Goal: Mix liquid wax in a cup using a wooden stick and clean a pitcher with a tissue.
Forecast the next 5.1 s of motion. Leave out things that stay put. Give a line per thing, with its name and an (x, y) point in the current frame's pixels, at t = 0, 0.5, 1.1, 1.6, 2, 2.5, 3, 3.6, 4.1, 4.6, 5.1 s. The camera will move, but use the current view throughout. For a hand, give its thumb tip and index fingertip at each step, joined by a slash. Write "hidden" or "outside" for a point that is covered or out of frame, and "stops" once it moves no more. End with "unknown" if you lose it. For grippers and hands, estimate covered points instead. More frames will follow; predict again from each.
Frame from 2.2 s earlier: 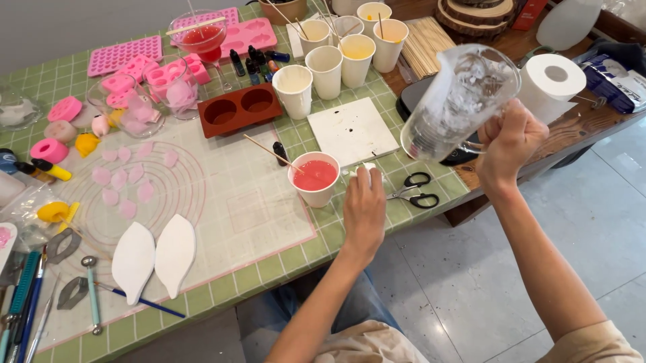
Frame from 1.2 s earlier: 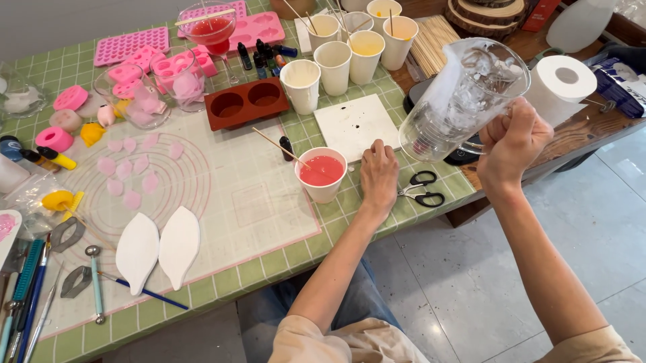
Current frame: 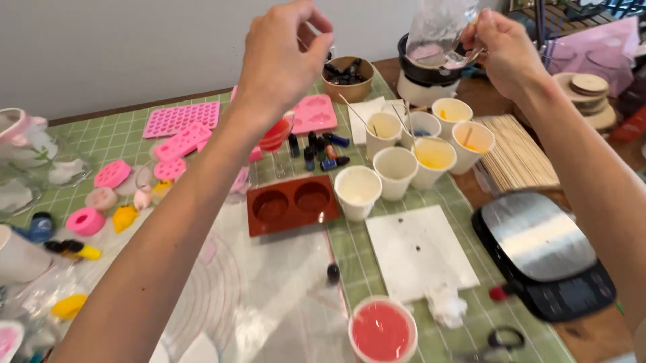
clear glass pitcher: (440, 28) (357, 60) (374, 70) (388, 79) stops
left hand: (326, 34)/(326, 32) (334, 26)/(332, 21) (337, 43)/(336, 28) (340, 53)/(338, 40) (366, 120)/(363, 116) (370, 246)/(369, 230) (347, 334)/(346, 317) (335, 351)/(336, 336) (335, 353)/(338, 338) stops
right hand: (484, 11)/(471, 34) (382, 55)/(379, 68) (360, 69)/(357, 76) (385, 71)/(383, 74) (404, 60)/(402, 59) (530, 280)/(524, 261) (477, 282)/(492, 254) (438, 256)/(482, 216) (442, 256)/(472, 238) (449, 242)/(477, 234) (452, 244)/(466, 242)

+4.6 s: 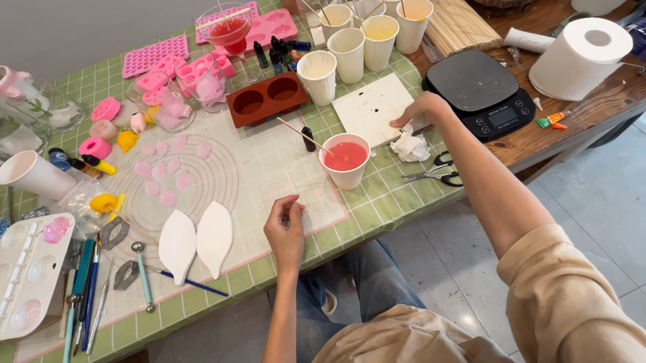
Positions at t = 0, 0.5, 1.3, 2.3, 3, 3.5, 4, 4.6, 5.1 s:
crumpled white tissue: (410, 147) (410, 147) (410, 147) (410, 147) (410, 147) (410, 147) (410, 147) (410, 147) (377, 155)
white square board: (374, 110) (374, 110) (374, 110) (374, 110) (374, 110) (403, 100) (410, 95) (400, 86) (387, 86)
left hand: (295, 204)/(298, 198) (296, 206)/(299, 200) (407, 129)/(405, 120) (401, 124)/(402, 120) (398, 126)/(400, 121) (398, 130)/(400, 125) (401, 120)/(401, 116) (398, 92)/(394, 87) (388, 80)/(386, 77)
right hand: (394, 125)/(421, 116) (393, 123)/(408, 122) (414, 111)/(404, 115) (405, 124)/(401, 101) (406, 117)/(405, 102) (409, 119)/(409, 103) (411, 118)/(409, 102) (402, 119)/(399, 110) (378, 163)/(373, 145)

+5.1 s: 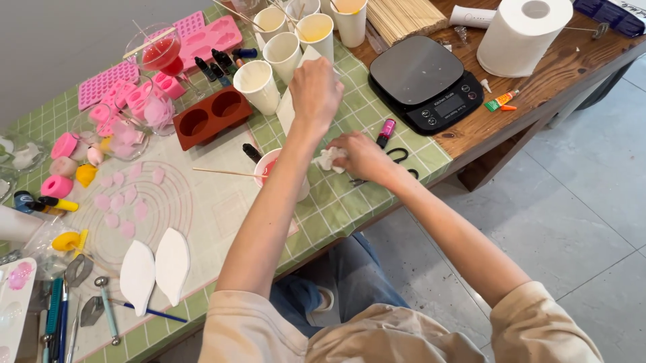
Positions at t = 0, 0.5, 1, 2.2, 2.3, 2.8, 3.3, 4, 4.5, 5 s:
crumpled white tissue: (331, 158) (323, 121) (323, 131) (319, 144) (338, 143) (367, 113) (367, 116) hidden hidden (356, 123)
white square board: (294, 99) (303, 80) (313, 60) (310, 66) (315, 57) (318, 51) (280, 103) (318, 110) (323, 112) (313, 113)
left hand: (329, 82)/(327, 79) (311, 70)/(310, 70) (302, 55)/(298, 53) (301, 45)/(293, 42) (303, 45)/(298, 46) (307, 46)/(305, 43) (318, 57)/(320, 52) (365, 112)/(363, 105) (375, 121)/(373, 122) (346, 217)/(348, 204)
right hand: (335, 165)/(328, 148) (336, 130)/(317, 118) (335, 140)/(309, 135) (331, 151)/(306, 120) (352, 151)/(323, 125) (368, 126)/(353, 111) (370, 130)/(355, 112) (362, 133)/(360, 111) (394, 122)/(387, 119) (353, 123)/(350, 108)

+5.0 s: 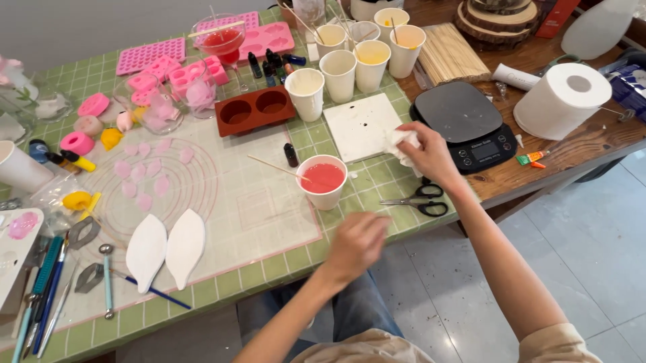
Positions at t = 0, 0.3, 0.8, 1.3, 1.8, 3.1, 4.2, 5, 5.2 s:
crumpled white tissue: (404, 144) (371, 149) (355, 168) (384, 157) (371, 169) stops
paper cup of red wax: (322, 182) (322, 182) (322, 182) (322, 182) (329, 177) (332, 175) (318, 170) (292, 182) (291, 187)
thin wooden stirring stick: (279, 167) (279, 167) (279, 167) (299, 170) (312, 152) (308, 143) (278, 135) (259, 159) (250, 159)
left hand: (382, 230)/(388, 219) (270, 215)/(271, 205) (272, 213)/(275, 204) (300, 161)/(294, 147) (321, 140)/(321, 147) (322, 134)/(320, 148) (294, 128)/(292, 136) (267, 145)/(272, 159) (258, 143)/(262, 158)
right hand: (400, 143)/(400, 128) (371, 145)/(365, 126) (354, 177)/(348, 164) (377, 169)/(371, 139) (323, 204)/(343, 151) (324, 200)/(338, 158) (298, 183)/(322, 152) (285, 209)/(300, 157) (307, 211)/(320, 158)

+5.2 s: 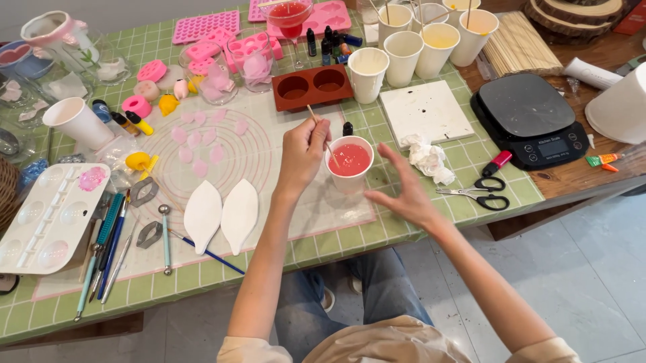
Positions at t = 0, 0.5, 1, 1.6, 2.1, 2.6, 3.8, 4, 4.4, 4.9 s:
crumpled white tissue: (428, 159) (419, 158) (399, 188) (465, 198) stops
thin wooden stirring stick: (323, 136) (321, 138) (328, 136) (332, 151) stops
white paper roll: (620, 106) (620, 106) (620, 106) outside outside outside outside outside stops
white paper towel sheet: hidden hidden hidden hidden hidden (558, 256) (499, 182) (502, 156) (523, 153) (620, 135)
left hand: (328, 121)/(329, 137) (322, 123)/(323, 139) (327, 122)/(327, 140) (259, 110)/(245, 103) (558, 198)/(534, 119) (490, 295)/(484, 294) (495, 156)/(490, 157) (509, 123)/(504, 114) (479, 123)/(471, 110) (443, 162)/(448, 117)
right hand: (366, 196)/(383, 142) (424, 167)/(421, 149) (400, 185)/(400, 161) outside outside outside outside outside/(589, 117) (561, 144)/(554, 126) outside

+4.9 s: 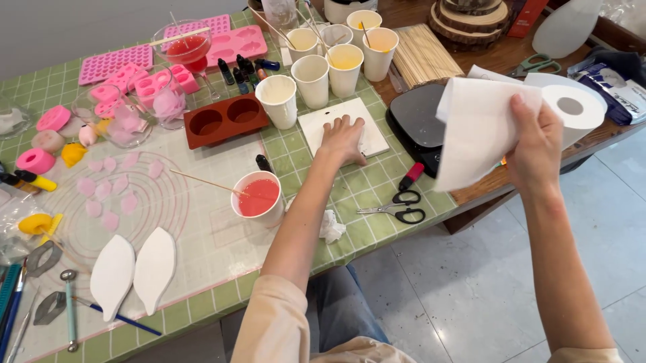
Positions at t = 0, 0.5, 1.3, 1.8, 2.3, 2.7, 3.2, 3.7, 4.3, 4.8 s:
white square board: (342, 130) (340, 134) (344, 129) (345, 131) (342, 131) (355, 118) (331, 67) (311, 62) (335, 100) (345, 149)
white paper towel sheet: (482, 129) (467, 149) (477, 164) (413, 170) (420, 167) (436, 181) (398, 149) (364, 124) (349, 131) (349, 131)
left hand: (362, 167)/(360, 124) (361, 166)/(385, 134) (361, 131)/(370, 97) (323, 117)/(312, 104) (325, 110)/(311, 97) (338, 84)/(331, 86) (299, 29)/(296, 43) (275, 26)/(271, 32) (313, 59)/(305, 71) (323, 117)/(318, 117)
right hand: (520, 96)/(503, 94) (495, 116)/(480, 115) (471, 137)/(450, 138) (376, 164)/(360, 161) (384, 160)/(364, 156) (380, 159)/(376, 163) (380, 117)/(379, 115) (363, 131)/(383, 115) (360, 158)/(352, 161) (551, 85)/(548, 77)

